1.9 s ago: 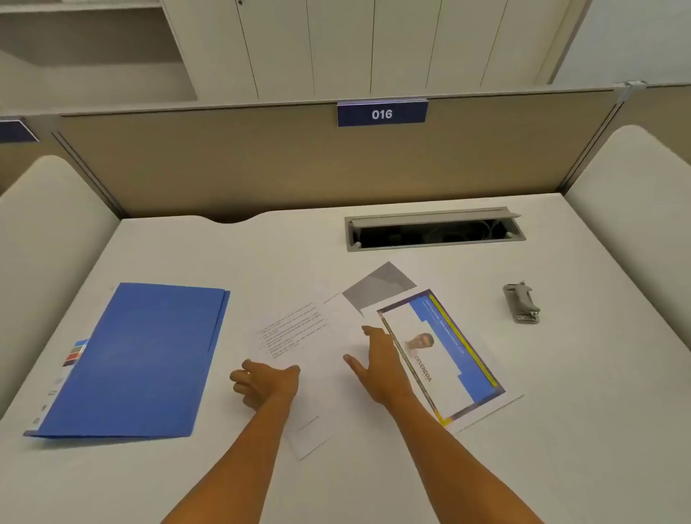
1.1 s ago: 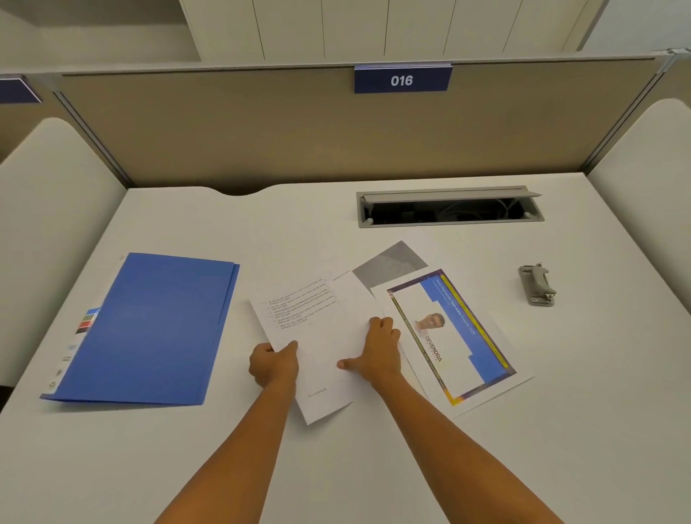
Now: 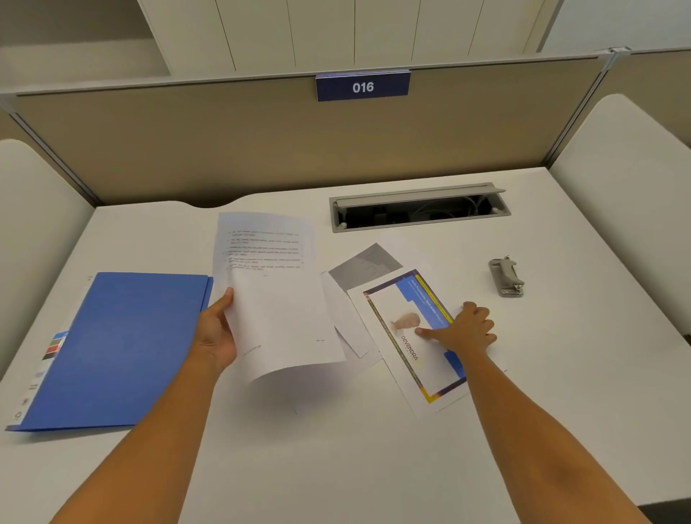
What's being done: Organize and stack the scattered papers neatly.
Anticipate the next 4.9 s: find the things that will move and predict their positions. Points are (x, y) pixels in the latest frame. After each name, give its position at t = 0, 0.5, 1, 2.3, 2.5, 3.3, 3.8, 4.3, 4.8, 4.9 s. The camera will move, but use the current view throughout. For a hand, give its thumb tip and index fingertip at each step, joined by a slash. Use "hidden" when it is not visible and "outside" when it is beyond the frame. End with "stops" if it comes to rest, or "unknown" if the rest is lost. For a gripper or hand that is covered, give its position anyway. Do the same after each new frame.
white sheet with printed text: (275, 294) (263, 297) (323, 336) (293, 426) (293, 427) (294, 426) (294, 428) (290, 428) hidden hidden
colour-printed sheet with portrait: (423, 333) (416, 334) (431, 291) (319, 345) (320, 344) (319, 345) (320, 347) (282, 343) hidden hidden
paper stack with grey-printed top sheet: (365, 268) (365, 268) (365, 268) (382, 286) (378, 287) (389, 289) (410, 262) (340, 336) (320, 347) (308, 340)
left hand: (235, 290)/(250, 283) (254, 300)/(269, 302) (286, 330)/(290, 330) (289, 353)/(284, 341) (289, 354)/(283, 342) (289, 353)/(282, 342) (290, 354)/(283, 341) (270, 330)/(270, 339) (290, 358)/(281, 344) (282, 360)/(274, 346)
right hand: (420, 329)/(468, 312) (450, 317)/(459, 322) (474, 301)/(469, 317) (388, 301)/(435, 284) (391, 306)/(436, 283) (415, 288)/(415, 293) (445, 225)/(442, 226) (379, 304)/(380, 316) (369, 324)/(378, 317) (375, 328)/(386, 317)

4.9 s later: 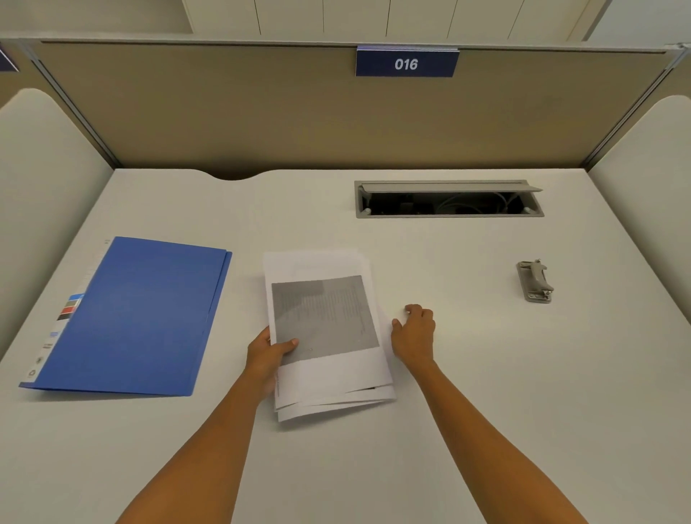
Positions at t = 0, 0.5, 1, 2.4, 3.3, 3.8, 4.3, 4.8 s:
paper stack with grey-printed top sheet: (326, 326) (298, 312) (329, 330) (383, 273) (390, 275) (386, 278) (385, 291) (398, 331)
left hand: (299, 344)/(291, 329) (275, 336)/(266, 325) (297, 340)/(289, 328) (357, 270)/(344, 264) (368, 258)/(349, 238) (366, 263)/(346, 245) (374, 292)/(345, 284) (380, 339)/(348, 294)
right hand: (396, 321)/(407, 310) (360, 348)/(389, 328) (390, 341)/(397, 361) (406, 282)/(417, 269) (412, 277)/(425, 259) (409, 283)/(422, 264) (411, 293)/(416, 287) (419, 316)/(431, 317)

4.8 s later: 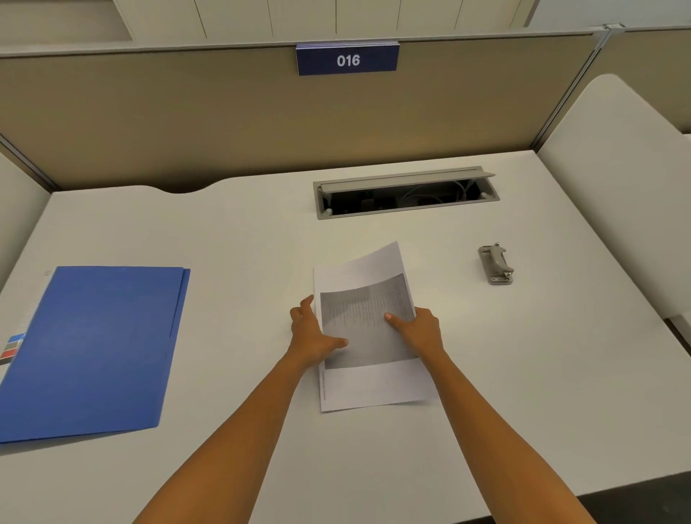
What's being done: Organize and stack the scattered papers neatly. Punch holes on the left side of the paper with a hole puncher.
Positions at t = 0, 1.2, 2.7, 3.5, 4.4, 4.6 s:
paper stack with grey-printed top sheet: (368, 330) (372, 334) (372, 334) (368, 336) (372, 315) (378, 305)
grey metal hole punch: (496, 264) (494, 259) (272, 323) (273, 324) (276, 332) (276, 332)
left hand: (350, 340)/(313, 298) (347, 354)/(329, 317) (289, 325)/(264, 312) (292, 323)/(254, 321) (345, 303)/(308, 291) (351, 282)/(336, 289)
right hand: (386, 312)/(399, 311) (496, 273)/(508, 264) (364, 323)/(396, 304) (367, 338)/(419, 320) (408, 303)/(405, 291) (413, 293)/(412, 282)

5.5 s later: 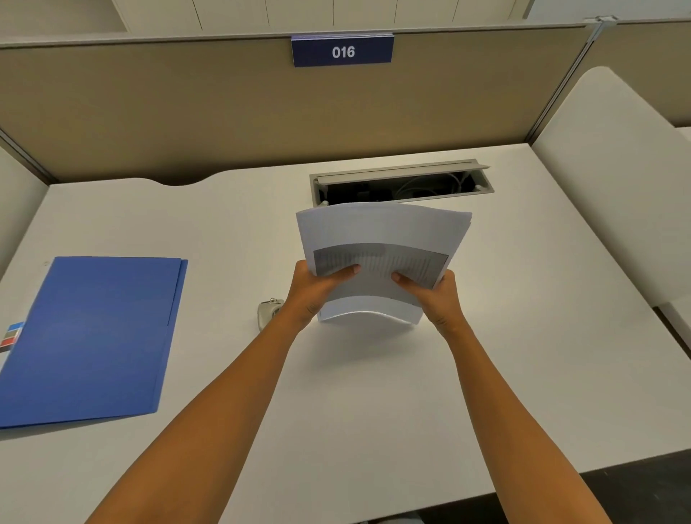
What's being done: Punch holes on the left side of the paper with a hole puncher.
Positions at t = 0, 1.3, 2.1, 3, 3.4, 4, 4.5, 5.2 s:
paper stack with grey-printed top sheet: (376, 267) (347, 312) (326, 320) (329, 325) (328, 326) (330, 330) stops
grey metal hole punch: (270, 314) (270, 323) (264, 326) (265, 328) (265, 328) (272, 337) hidden hidden
left hand: (354, 266)/(340, 249) (266, 302)/(253, 306) (272, 314)/(260, 317) (273, 318)/(262, 323) (275, 317)/(263, 322) (288, 282)/(272, 269) (287, 296)/(283, 265) (280, 298)/(283, 262)
right hand: (395, 277)/(408, 254) (372, 298)/(372, 294) (346, 307)/(350, 304) (347, 313)/(351, 311) (344, 314)/(350, 311) (358, 294)/(374, 314) (360, 301)/(375, 314) (362, 300)/(372, 315)

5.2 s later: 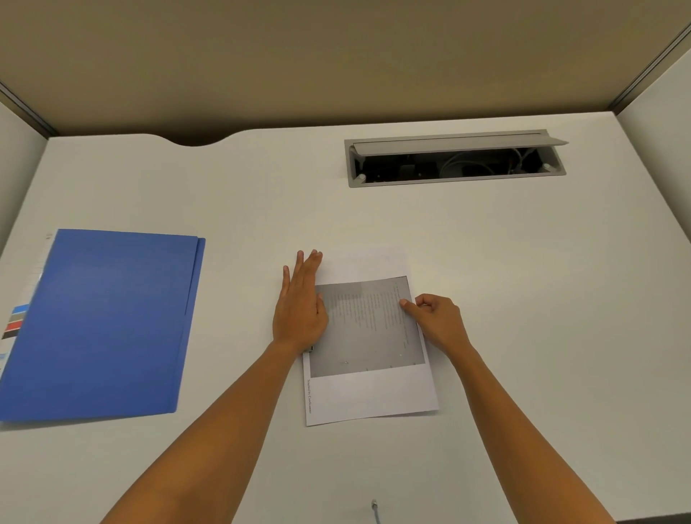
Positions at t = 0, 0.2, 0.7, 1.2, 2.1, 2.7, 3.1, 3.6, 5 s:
grey metal hole punch: hidden hidden (309, 344) (307, 340) (276, 319) (392, 294) (486, 269) (521, 273) (524, 283)
left hand: (310, 294)/(315, 253) (307, 294)/(311, 254) (309, 294)/(313, 256) (307, 280)/(293, 267) (276, 309)/(263, 320) (405, 301)/(403, 304) (374, 293)/(338, 274) (361, 317)/(306, 306) (332, 317)/(304, 310)
right hand: (403, 301)/(415, 319) (403, 300)/(415, 319) (403, 300)/(414, 319) (406, 307)/(410, 324) (411, 307)/(419, 308) (372, 323)/(394, 279) (471, 284)/(491, 257) (508, 278)/(525, 257) (396, 317)/(402, 306)

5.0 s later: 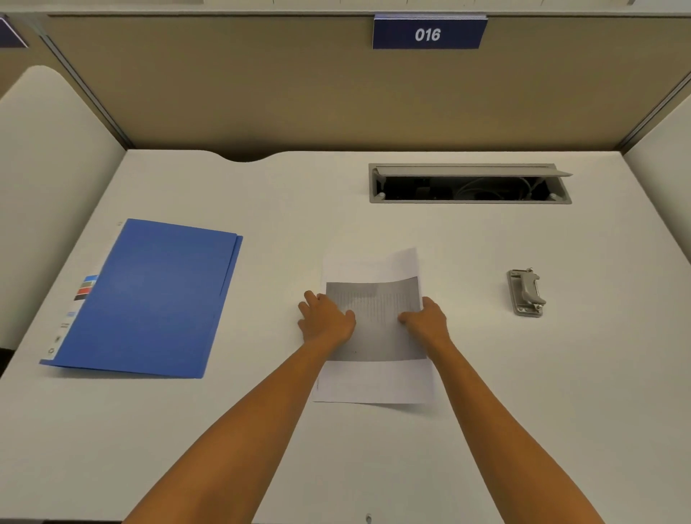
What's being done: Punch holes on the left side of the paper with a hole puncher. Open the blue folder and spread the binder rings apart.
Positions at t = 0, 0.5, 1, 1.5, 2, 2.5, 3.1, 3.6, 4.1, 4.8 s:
paper stack with grey-printed top sheet: (375, 325) (437, 315) (453, 317) (451, 317) (464, 318) stops
blue ring binder folder: (149, 298) (149, 298) (151, 299) (150, 294) (207, 280) (276, 281) (262, 302) (267, 304) stops
left hand: (347, 308)/(323, 302) (209, 347)/(207, 292) (167, 366)/(187, 315) (170, 356)/(178, 314) (229, 298)/(225, 273) (228, 286)/(244, 296) (95, 333)/(127, 333) (170, 344)/(112, 356) (272, 316)/(253, 296) (270, 310)/(253, 290)
right hand: (404, 314)/(411, 307) (466, 311)/(477, 303) (482, 315)/(495, 310) (480, 320)/(502, 311) (497, 322)/(516, 316) (451, 299)/(472, 283) (327, 322)/(330, 296) (326, 323)/(324, 299) (313, 341)/(285, 314) (290, 332)/(284, 314)

